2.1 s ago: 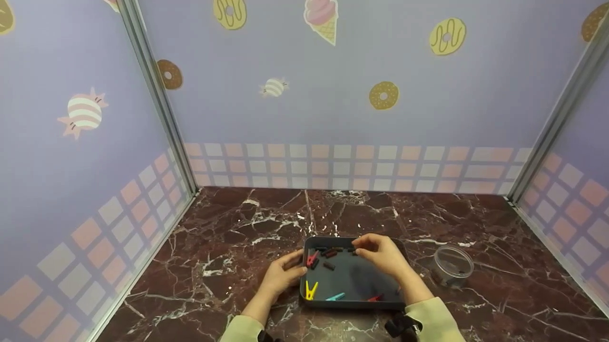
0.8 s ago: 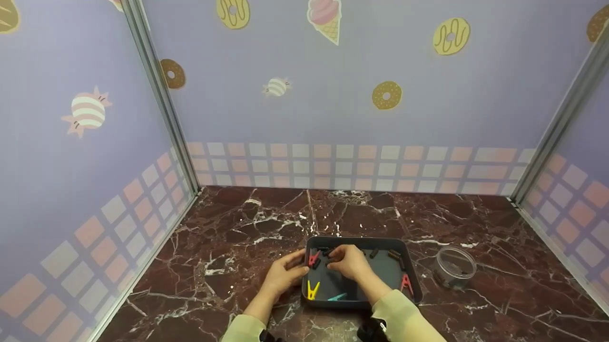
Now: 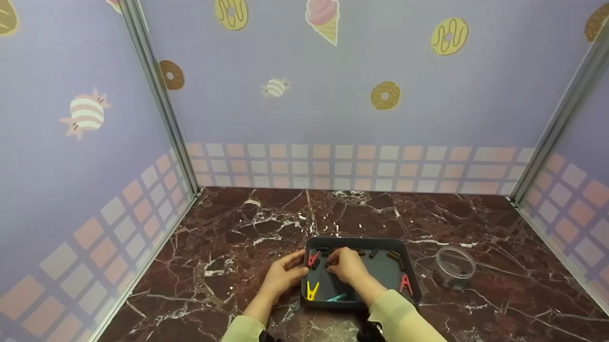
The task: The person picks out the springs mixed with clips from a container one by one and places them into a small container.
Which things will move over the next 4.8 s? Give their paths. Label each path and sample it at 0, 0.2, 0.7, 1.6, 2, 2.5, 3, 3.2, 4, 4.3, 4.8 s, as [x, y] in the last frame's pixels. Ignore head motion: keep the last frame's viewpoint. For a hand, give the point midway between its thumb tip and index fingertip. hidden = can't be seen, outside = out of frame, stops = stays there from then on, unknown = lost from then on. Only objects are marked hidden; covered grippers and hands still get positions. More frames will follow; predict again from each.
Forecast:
small dark coil spring: [329, 265] [330, 265] [331, 264] [340, 257] [349, 257] [364, 254] [378, 250] [384, 249] [412, 243] [424, 243] [439, 245]
right hand: [324, 262] [324, 262] [326, 260] [336, 256] [345, 255] [359, 251] [373, 248] [379, 246] [407, 240] [419, 240] [434, 241]

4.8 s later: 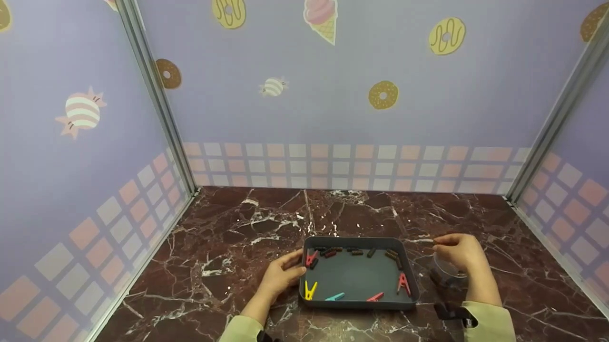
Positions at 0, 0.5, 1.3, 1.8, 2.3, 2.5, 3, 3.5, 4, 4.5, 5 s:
small dark coil spring: [437, 244] [444, 250] [445, 251] hidden hidden hidden hidden hidden [458, 269] stops
right hand: [431, 240] [439, 246] [441, 248] [441, 248] [437, 246] [435, 245] [420, 243] [397, 245] [384, 254] stops

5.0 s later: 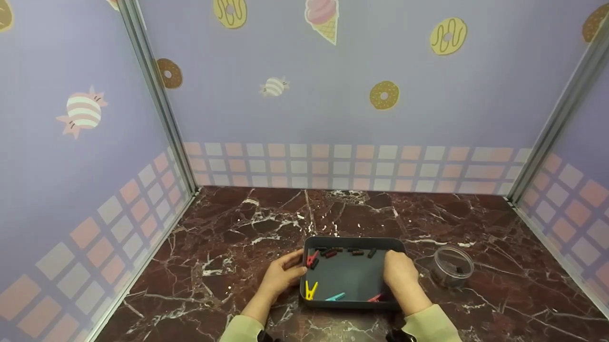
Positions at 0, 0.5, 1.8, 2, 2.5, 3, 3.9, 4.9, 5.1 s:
small dark coil spring: hidden [376, 269] [374, 258] [373, 259] [374, 258] [380, 256] [405, 248] [442, 248] [447, 250]
right hand: [387, 258] [374, 266] [368, 256] [367, 256] [369, 256] [374, 254] [398, 245] [437, 245] [441, 247]

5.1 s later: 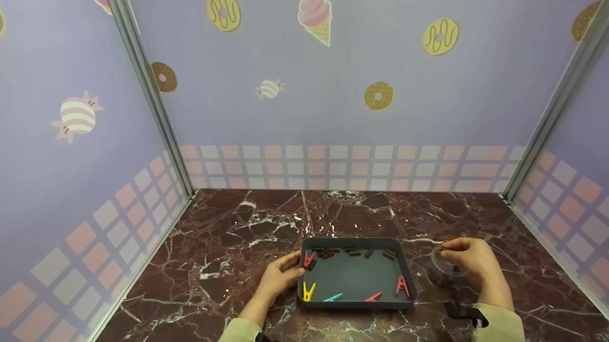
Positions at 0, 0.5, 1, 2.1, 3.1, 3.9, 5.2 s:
small dark coil spring: [443, 249] [443, 250] [443, 251] hidden hidden [450, 264] [450, 264]
right hand: [438, 246] [438, 248] [438, 249] [431, 244] [397, 238] [378, 246] [380, 262]

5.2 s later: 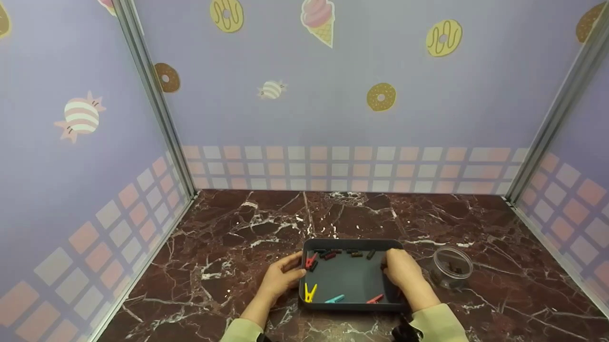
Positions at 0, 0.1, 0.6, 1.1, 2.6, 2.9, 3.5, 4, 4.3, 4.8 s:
small dark coil spring: [384, 265] [383, 265] [379, 262] [377, 260] [394, 253] [400, 252] [412, 250] [423, 249] [431, 249] [444, 253]
right hand: [382, 264] [380, 263] [375, 261] [375, 260] [390, 251] [396, 249] [406, 247] [417, 246] [424, 246] [438, 251]

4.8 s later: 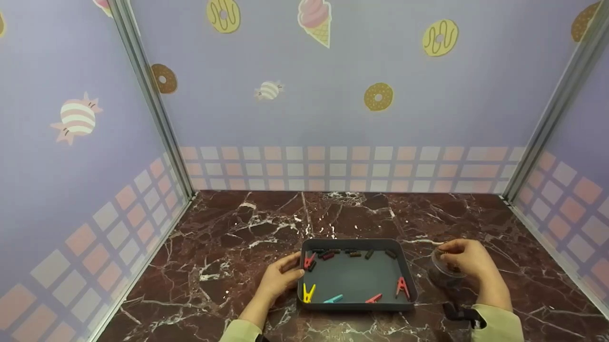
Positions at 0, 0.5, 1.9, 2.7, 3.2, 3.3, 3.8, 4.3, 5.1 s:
small dark coil spring: [442, 252] [441, 254] hidden hidden hidden hidden hidden [452, 269] [452, 269]
right hand: [436, 250] [438, 251] [433, 249] [422, 243] [409, 241] [406, 241] [390, 241] [378, 246] [380, 256]

